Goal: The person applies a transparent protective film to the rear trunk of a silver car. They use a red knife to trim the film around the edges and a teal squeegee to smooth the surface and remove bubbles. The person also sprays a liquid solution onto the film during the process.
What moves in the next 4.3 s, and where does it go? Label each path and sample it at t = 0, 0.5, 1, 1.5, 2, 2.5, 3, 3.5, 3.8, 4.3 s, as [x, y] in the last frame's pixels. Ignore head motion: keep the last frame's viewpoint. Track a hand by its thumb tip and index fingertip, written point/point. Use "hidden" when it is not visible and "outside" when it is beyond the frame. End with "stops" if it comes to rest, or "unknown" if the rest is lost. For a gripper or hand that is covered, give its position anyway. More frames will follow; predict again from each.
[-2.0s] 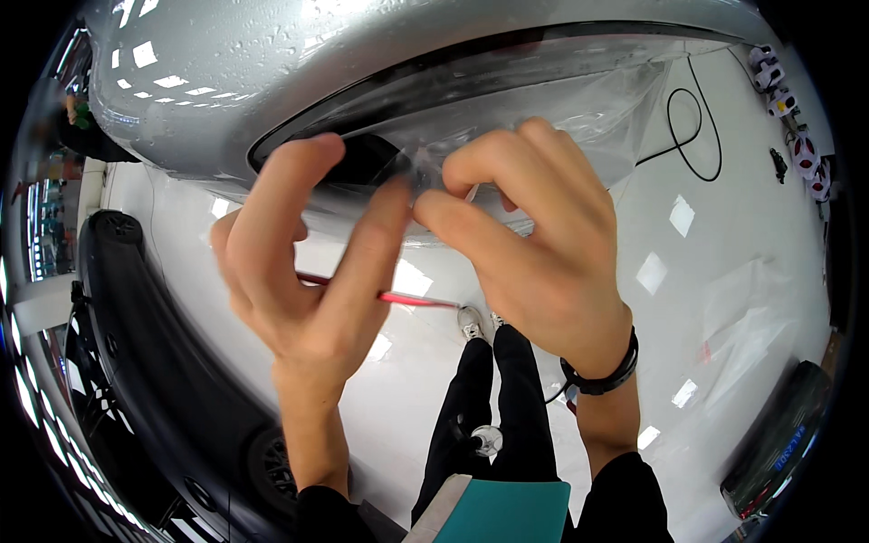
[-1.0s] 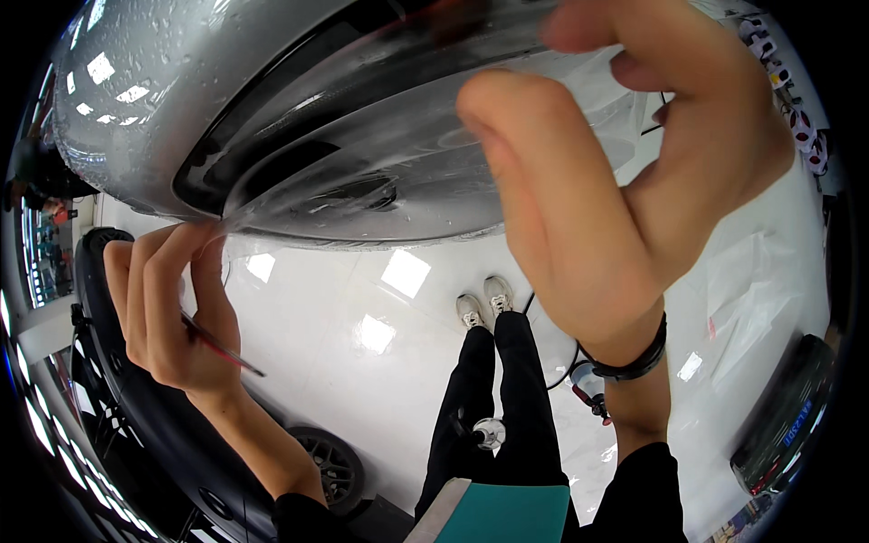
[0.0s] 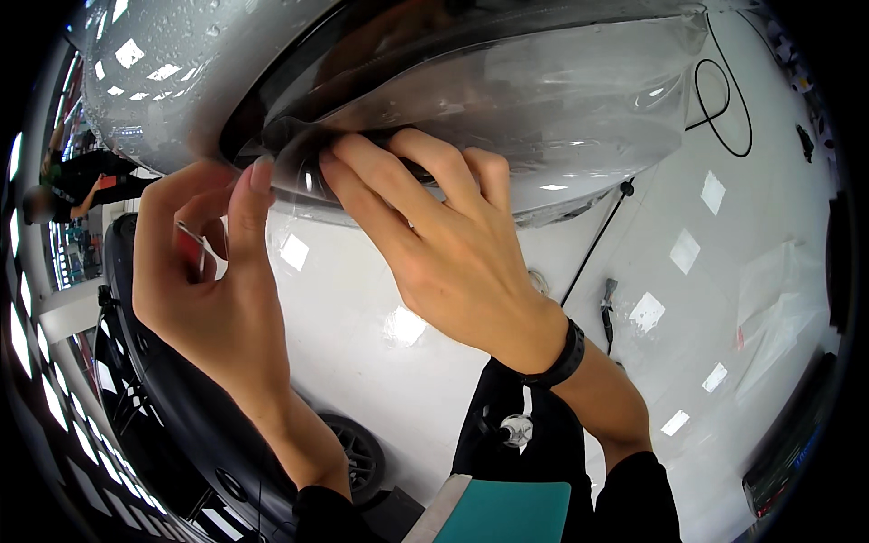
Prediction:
transparent protective film: [482, 115] [485, 115] [490, 112] [490, 114] [490, 114] [487, 139] [533, 128] [620, 135] [636, 137] [624, 133]
red knife: [194, 244] [207, 255] [208, 269] [222, 276] [226, 263] [221, 283] [344, 218] [338, 308] [296, 311] [229, 360]
left hand: [260, 166]/[230, 183] [247, 180]/[229, 181] [246, 181]/[236, 188] [253, 184]/[239, 193] [256, 182]/[243, 191] [245, 213]/[225, 219] [346, 146]/[336, 137] [385, 181]/[375, 171] [359, 175]/[349, 177] [324, 188]/[308, 181]
right hand: [372, 214]/[358, 167] [375, 211]/[358, 170] [382, 215]/[366, 170] [372, 208]/[356, 157] [370, 213]/[359, 164] [555, 185]/[552, 141] [684, 96]/[744, 39] [688, 29]/[671, 9] [753, 80]/[752, 66] [777, 125]/[787, 116]

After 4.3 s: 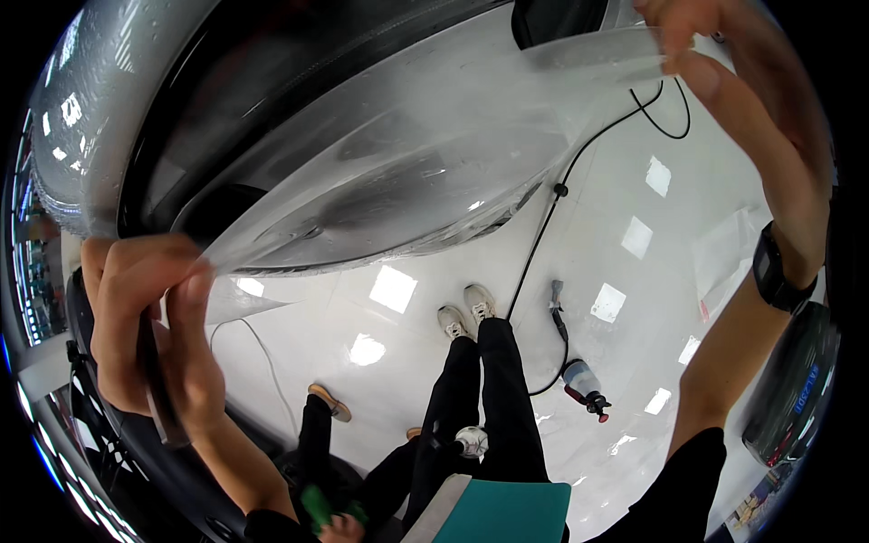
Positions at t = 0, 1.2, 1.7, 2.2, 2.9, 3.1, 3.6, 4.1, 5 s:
transparent protective film: [407, 170] [468, 156] [469, 147] [511, 163] [530, 143] [542, 80] [476, 130] [447, 141] [529, 28]
red knife: [159, 387] [296, 268] [270, 283] [324, 243] [289, 282] [335, 225] [404, 343] [394, 332] [281, 226]
clear spray bottle with black trigger: [470, 443] [470, 443] [470, 443] [447, 408] [585, 368] [746, 300] hidden hidden [577, 401]
left hand: [206, 257]/[190, 257] [306, 210]/[287, 214] [264, 260]/[282, 222] [331, 231]/[334, 199] [361, 231]/[350, 204] [385, 156]/[398, 106] [430, 280]/[486, 243] [448, 256]/[474, 243] [279, 198]/[278, 87]
right hand: [661, 94]/[672, 81] [558, 68]/[586, 73] [511, 330]/[509, 302] [433, 413]/[448, 393] [540, 359]/[541, 292] [646, 287]/[596, 164] [706, 179]/[658, 151] [779, 123]/[754, 106] [565, 415]/[566, 375]

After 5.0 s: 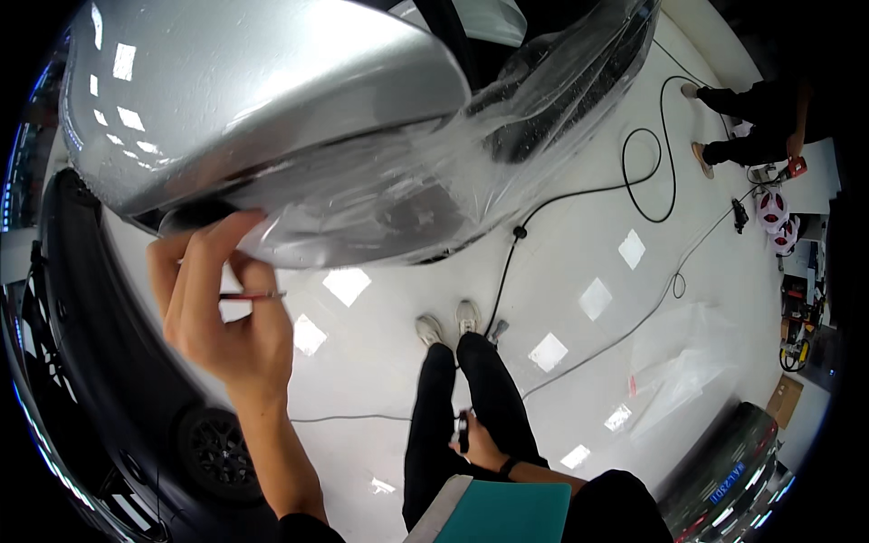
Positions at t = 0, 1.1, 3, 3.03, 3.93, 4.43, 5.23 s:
transparent protective film: [434, 183] [408, 210] [405, 226] [405, 226] [396, 221] [403, 216] [410, 214]
red knife: [244, 296] [236, 272] [256, 233] [254, 225] [244, 179] [247, 183] [235, 189]
clear spray bottle with black trigger: [464, 434] [450, 275] stops
left hand: [246, 272]/[251, 219] [203, 239]/[214, 221] [288, 152]/[231, 220] [286, 148]/[230, 221] [311, 135]/[230, 194] [304, 137]/[228, 203] [290, 142]/[215, 193]
right hand: [449, 442]/[459, 409] [561, 142]/[581, 128] [443, 126]/[486, 122] [442, 124]/[484, 121] [423, 95]/[486, 91] [412, 96]/[445, 31] [431, 99]/[502, 86]

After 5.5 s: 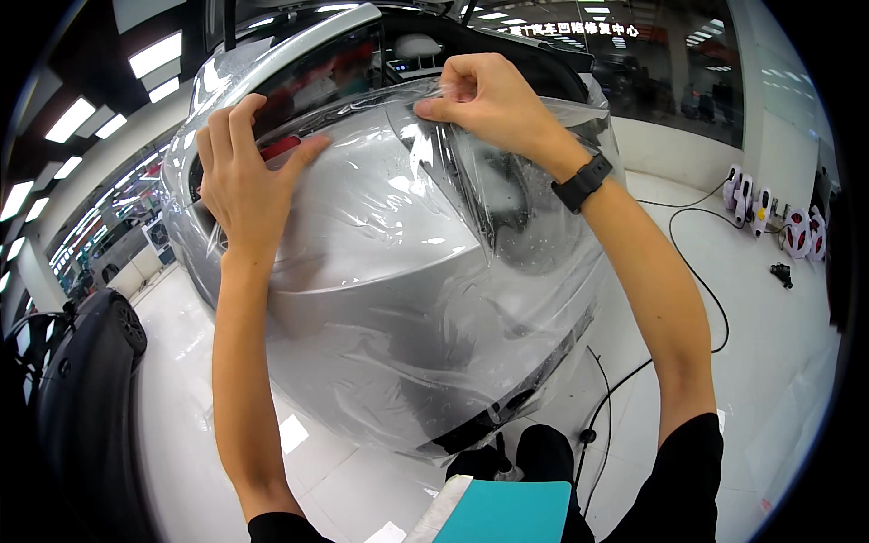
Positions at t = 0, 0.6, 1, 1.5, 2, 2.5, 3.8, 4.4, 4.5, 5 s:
transparent protective film: [421, 271] [425, 266] [425, 263] [417, 263] [411, 273] [408, 273] [394, 277] [376, 278] [382, 281] [389, 275]
red knife: [272, 151] [280, 114] [282, 93] [291, 87] [341, 123] [334, 124] [340, 120] stops
teal squeegee: [496, 512] [496, 512] [496, 512] [496, 512] [486, 508] [488, 274] [458, 267] [422, 249] [390, 211] [445, 207]
left hand: [321, 138]/[264, 102] [308, 134]/[385, 118] [322, 136]/[396, 114] [326, 129]/[396, 115] [343, 131]/[400, 100] [332, 140]/[392, 112] [336, 128]/[392, 107] [339, 129]/[390, 101] [342, 127]/[397, 99] [346, 131]/[400, 105]
right hand: [417, 115]/[464, 109] [409, 116]/[450, 110] [410, 116]/[450, 108] [425, 114]/[443, 85] [482, 533]/[457, 498] [480, 280]/[465, 247] [438, 276]/[424, 257] [395, 258]/[383, 244] [380, 219]/[371, 208] [430, 217]/[412, 198]

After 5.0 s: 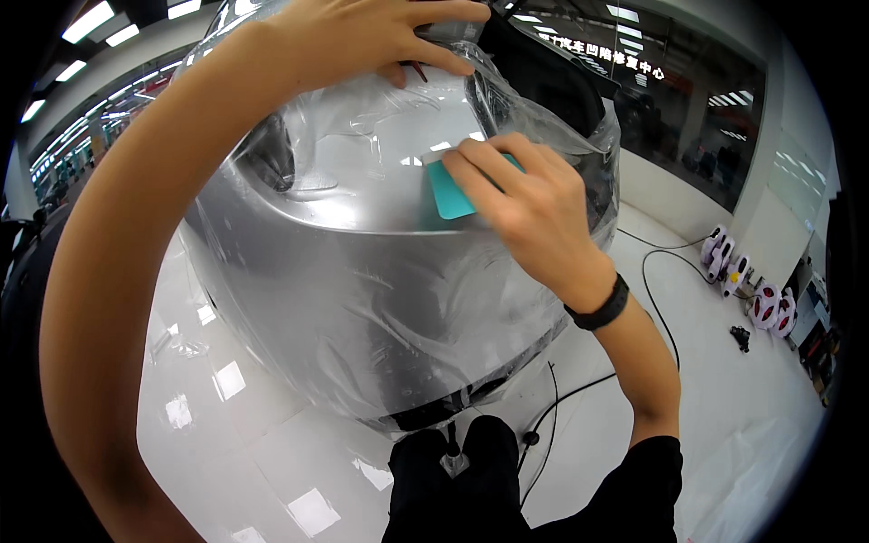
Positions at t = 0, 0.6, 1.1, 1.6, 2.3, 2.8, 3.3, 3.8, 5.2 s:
transparent protective film: [414, 231] [422, 231] [429, 236] [436, 239] [443, 240] [435, 225] [427, 230] [420, 226] [409, 229]
red knife: [411, 65] [415, 67] [388, 59] [341, 53] [357, 60] [374, 57] [375, 53] [380, 58] [374, 61]
teal squeegee: [468, 181] [457, 157] [448, 147] [486, 50] [532, 65] [530, 62] [511, 65] [520, 65] [447, 111]
left hand: [413, 75]/[476, 70] [411, 69]/[475, 64] [424, 47]/[432, 31] [356, 26]/[363, 20] [412, 55]/[381, 17] [417, 68]/[364, 51] [414, 82]/[362, 47] [419, 79]/[372, 42] [412, 62]/[374, 44]
right hand: [476, 184]/[466, 160] [472, 160]/[462, 143] [471, 154]/[453, 132] [465, 83]/[462, 37] [498, 63]/[500, 66] [494, 69]/[503, 64] [465, 79]/[497, 66] [470, 76]/[504, 69] [455, 127]/[447, 99]

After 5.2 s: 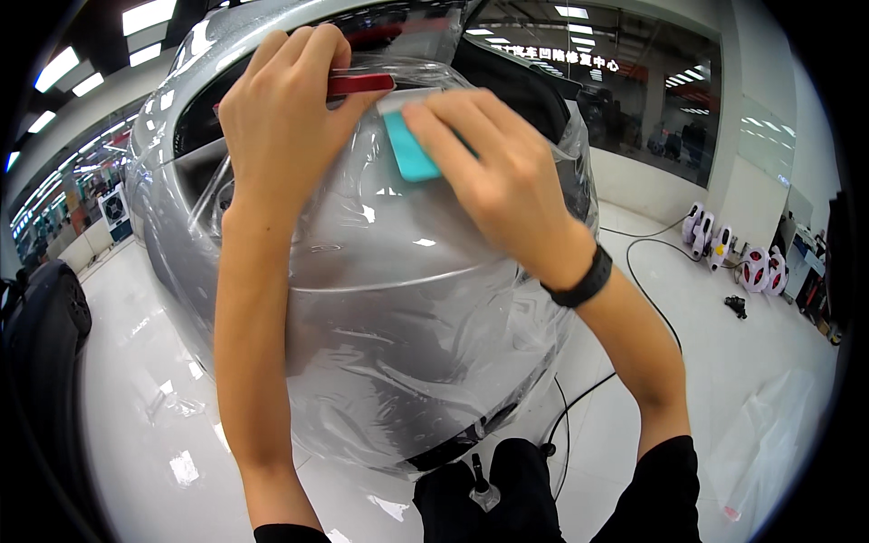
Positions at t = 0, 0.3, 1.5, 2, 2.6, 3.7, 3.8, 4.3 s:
transparent protective film: [401, 278] [399, 280] [420, 290] [442, 288] stops
red knife: [337, 87] [333, 90] [338, 76] [368, 54] [359, 48] [361, 170] [338, 181] [329, 130]
teal squeegee: [424, 136] [432, 126] [503, 124] [455, 183] [452, 155] [474, 165] [487, 156] [474, 85]
left hand: [380, 83]/[335, 66] [378, 84]/[334, 68] [379, 86]/[328, 68] [423, 93]/[438, 18] [416, 85]/outside [388, 167]/[434, 117] [374, 187]/[419, 137] [352, 157]/[438, 103]
right hand: [437, 153]/[426, 122] [453, 143]/[433, 103] [507, 135]/[493, 117] [477, 187]/[466, 171] [466, 162]/[458, 144] [489, 176]/[456, 135] [500, 169]/[473, 130] [447, 120]/[442, 107]

